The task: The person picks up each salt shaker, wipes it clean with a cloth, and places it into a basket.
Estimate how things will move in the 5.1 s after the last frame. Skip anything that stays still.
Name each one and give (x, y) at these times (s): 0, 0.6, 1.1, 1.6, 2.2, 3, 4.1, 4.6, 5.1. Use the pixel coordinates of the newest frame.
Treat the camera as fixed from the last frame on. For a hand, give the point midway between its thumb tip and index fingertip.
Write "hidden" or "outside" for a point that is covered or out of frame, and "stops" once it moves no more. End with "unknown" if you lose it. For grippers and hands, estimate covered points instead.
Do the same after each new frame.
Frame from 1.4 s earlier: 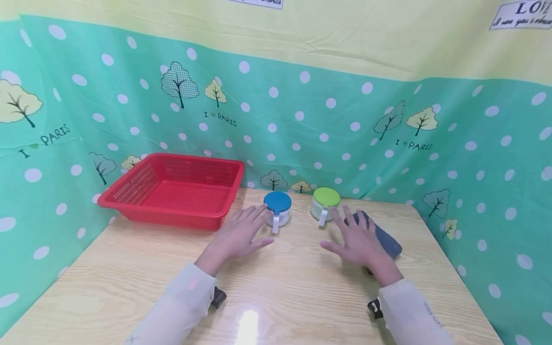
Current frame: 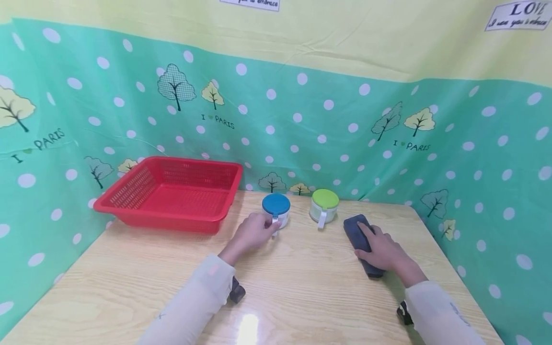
salt shaker with blue lid: (276, 211) (276, 211) (276, 211) (276, 210) (271, 210) (284, 211) (282, 200) (277, 196) (275, 192)
dark gray cloth: (362, 243) (359, 242) (358, 241) (359, 236) (359, 237) (358, 230) (338, 197) (320, 198) (302, 201)
left hand: (272, 230) (272, 230) (271, 230) (270, 225) (259, 220) (267, 217) (264, 207) (260, 201) (255, 198)
right hand: (357, 239) (355, 240) (355, 242) (356, 241) (356, 242) (359, 235) (342, 209) (326, 208) (309, 210)

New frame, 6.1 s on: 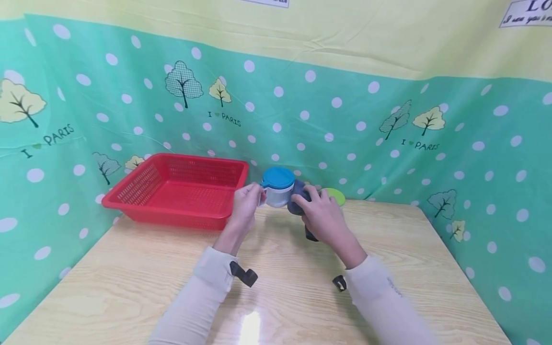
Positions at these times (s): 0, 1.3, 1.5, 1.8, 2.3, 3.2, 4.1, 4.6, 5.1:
dark gray cloth: (299, 201) (289, 202) (286, 204) (283, 206) (280, 208) (283, 205) (288, 201) (292, 198) (303, 195)
right hand: (294, 208) (286, 211) (284, 214) (281, 217) (279, 220) (282, 216) (290, 210) (297, 206) (307, 203)

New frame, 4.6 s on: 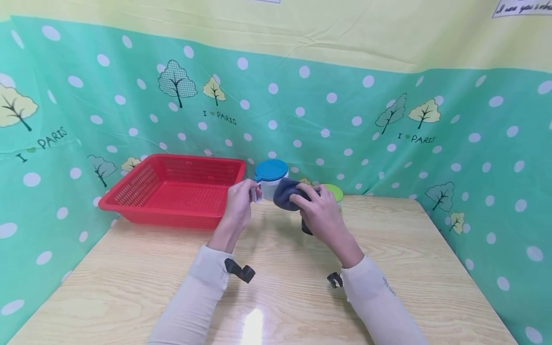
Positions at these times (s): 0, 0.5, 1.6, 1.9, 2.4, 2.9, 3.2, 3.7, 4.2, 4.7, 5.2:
salt shaker with blue lid: (271, 178) (271, 179) (281, 187) (280, 188) (279, 189) (277, 188) (276, 187) (276, 188) (275, 188) (273, 188) (271, 185)
dark gray cloth: (289, 196) (300, 192) (308, 187) (309, 186) (307, 185) (303, 185) (300, 187) (294, 190) (289, 192) (288, 192) (291, 189)
right hand: (294, 203) (304, 200) (308, 196) (309, 195) (308, 193) (303, 195) (298, 198) (292, 202) (289, 205) (290, 203) (296, 199)

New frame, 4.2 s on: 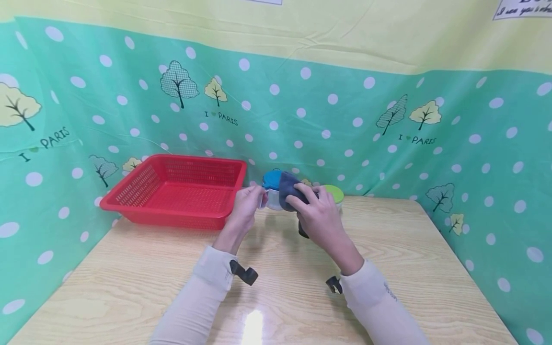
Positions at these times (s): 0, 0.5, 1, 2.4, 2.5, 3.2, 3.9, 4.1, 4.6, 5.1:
salt shaker with blue lid: (276, 189) (275, 189) (273, 185) (272, 180) (273, 180) stops
dark gray cloth: (291, 193) (289, 193) (292, 189) (295, 202) (294, 204) (286, 209) (287, 208) (287, 207) (297, 201) (293, 203)
left hand: (261, 194) (261, 194) (256, 190) (251, 185) (251, 185) stops

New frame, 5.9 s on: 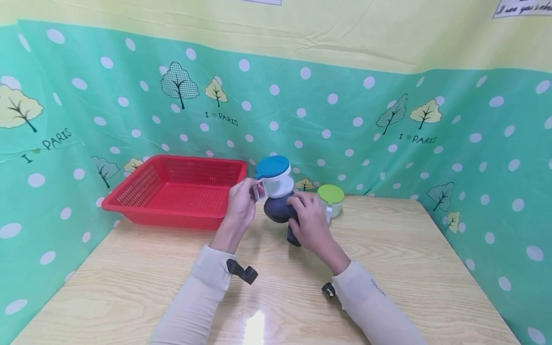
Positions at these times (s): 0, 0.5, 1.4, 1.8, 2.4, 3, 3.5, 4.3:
dark gray cloth: (281, 210) (290, 206) (289, 207) (284, 208) (287, 205) (294, 200) (299, 196) (303, 184)
right hand: (286, 211) (295, 205) (297, 207) (292, 210) (295, 206) (301, 203) (305, 200) (307, 189)

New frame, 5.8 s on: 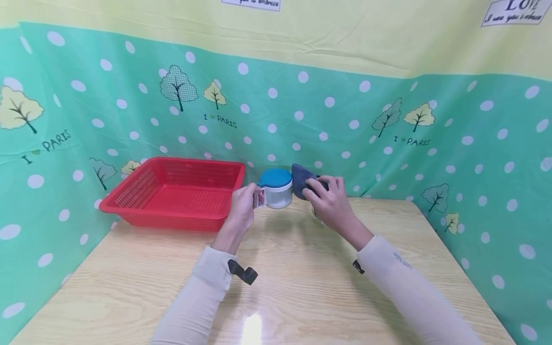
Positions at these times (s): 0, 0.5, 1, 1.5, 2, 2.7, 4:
salt shaker with blue lid: (276, 187) (275, 187) (274, 188) (275, 189) (280, 191) (287, 196) (285, 197)
dark gray cloth: (304, 183) (301, 191) (295, 191) (298, 190) (307, 186) (310, 171) (294, 178)
right hand: (306, 194) (304, 203) (300, 199) (303, 188) (314, 182) (315, 176) (297, 189)

